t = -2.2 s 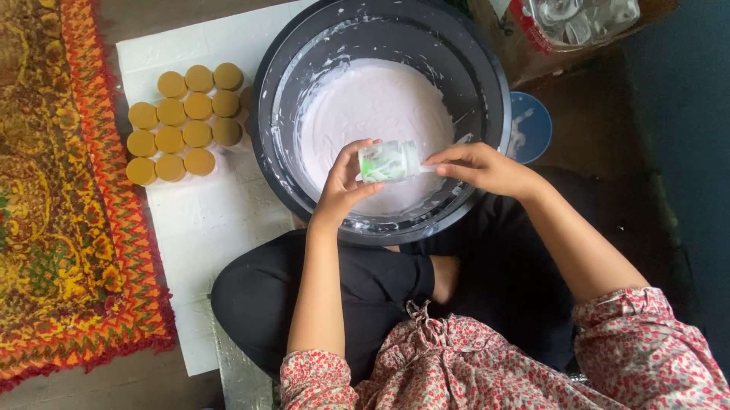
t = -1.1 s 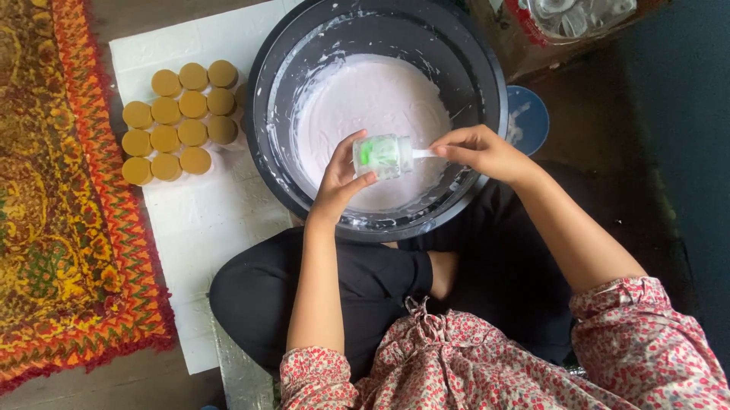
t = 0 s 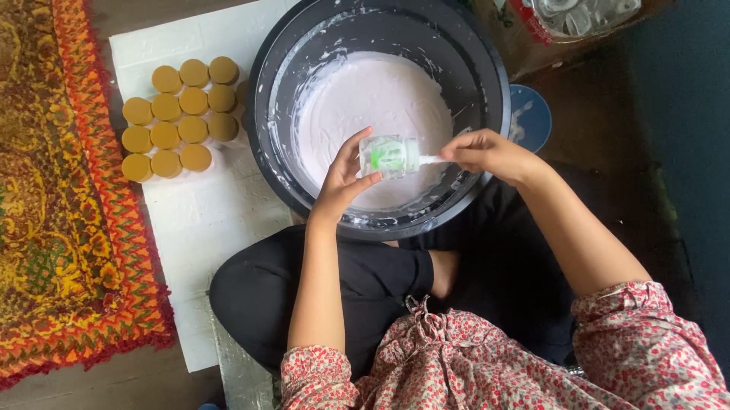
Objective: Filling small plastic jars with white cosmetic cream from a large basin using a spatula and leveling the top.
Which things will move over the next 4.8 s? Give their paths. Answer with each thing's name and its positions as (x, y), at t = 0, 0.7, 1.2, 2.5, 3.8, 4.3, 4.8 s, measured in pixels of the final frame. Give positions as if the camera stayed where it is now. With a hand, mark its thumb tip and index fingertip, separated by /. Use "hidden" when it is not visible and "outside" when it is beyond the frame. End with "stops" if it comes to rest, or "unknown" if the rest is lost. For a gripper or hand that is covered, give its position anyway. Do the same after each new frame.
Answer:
small clear plastic jar: (389, 157) (388, 157) (389, 156) (385, 161) (392, 169) stops
left hand: (381, 176)/(368, 129) (380, 177)/(367, 130) (383, 181)/(370, 133) (387, 184)/(370, 144) (389, 193)/(378, 153) stops
right hand: (450, 153)/(439, 162) (450, 148)/(444, 159) (451, 148)/(441, 160) (438, 160)/(434, 163) (437, 154)/(447, 174) (437, 168)/(446, 179) (440, 159)/(450, 185)

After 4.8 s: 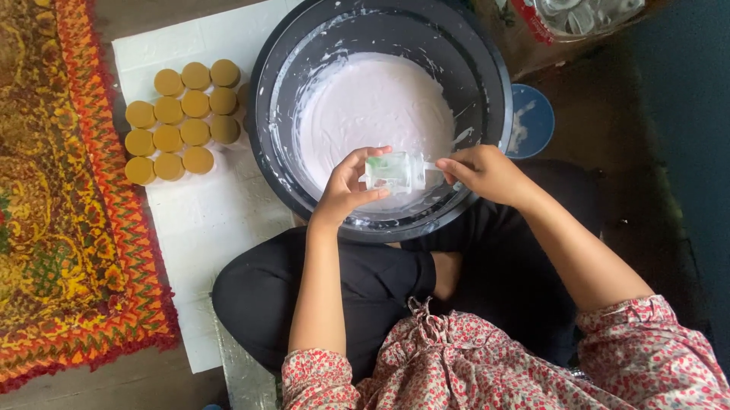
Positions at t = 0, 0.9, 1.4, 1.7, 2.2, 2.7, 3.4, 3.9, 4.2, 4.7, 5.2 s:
right hand: (441, 159)/(451, 186) (445, 163)/(458, 176) (444, 170)/(457, 175) (443, 164)/(453, 177) (447, 164)/(458, 172) (447, 170)/(458, 172) (446, 165)/(444, 175) (440, 158)/(454, 189) (445, 164)/(450, 192) (447, 178)/(441, 185) (445, 172)/(440, 174)

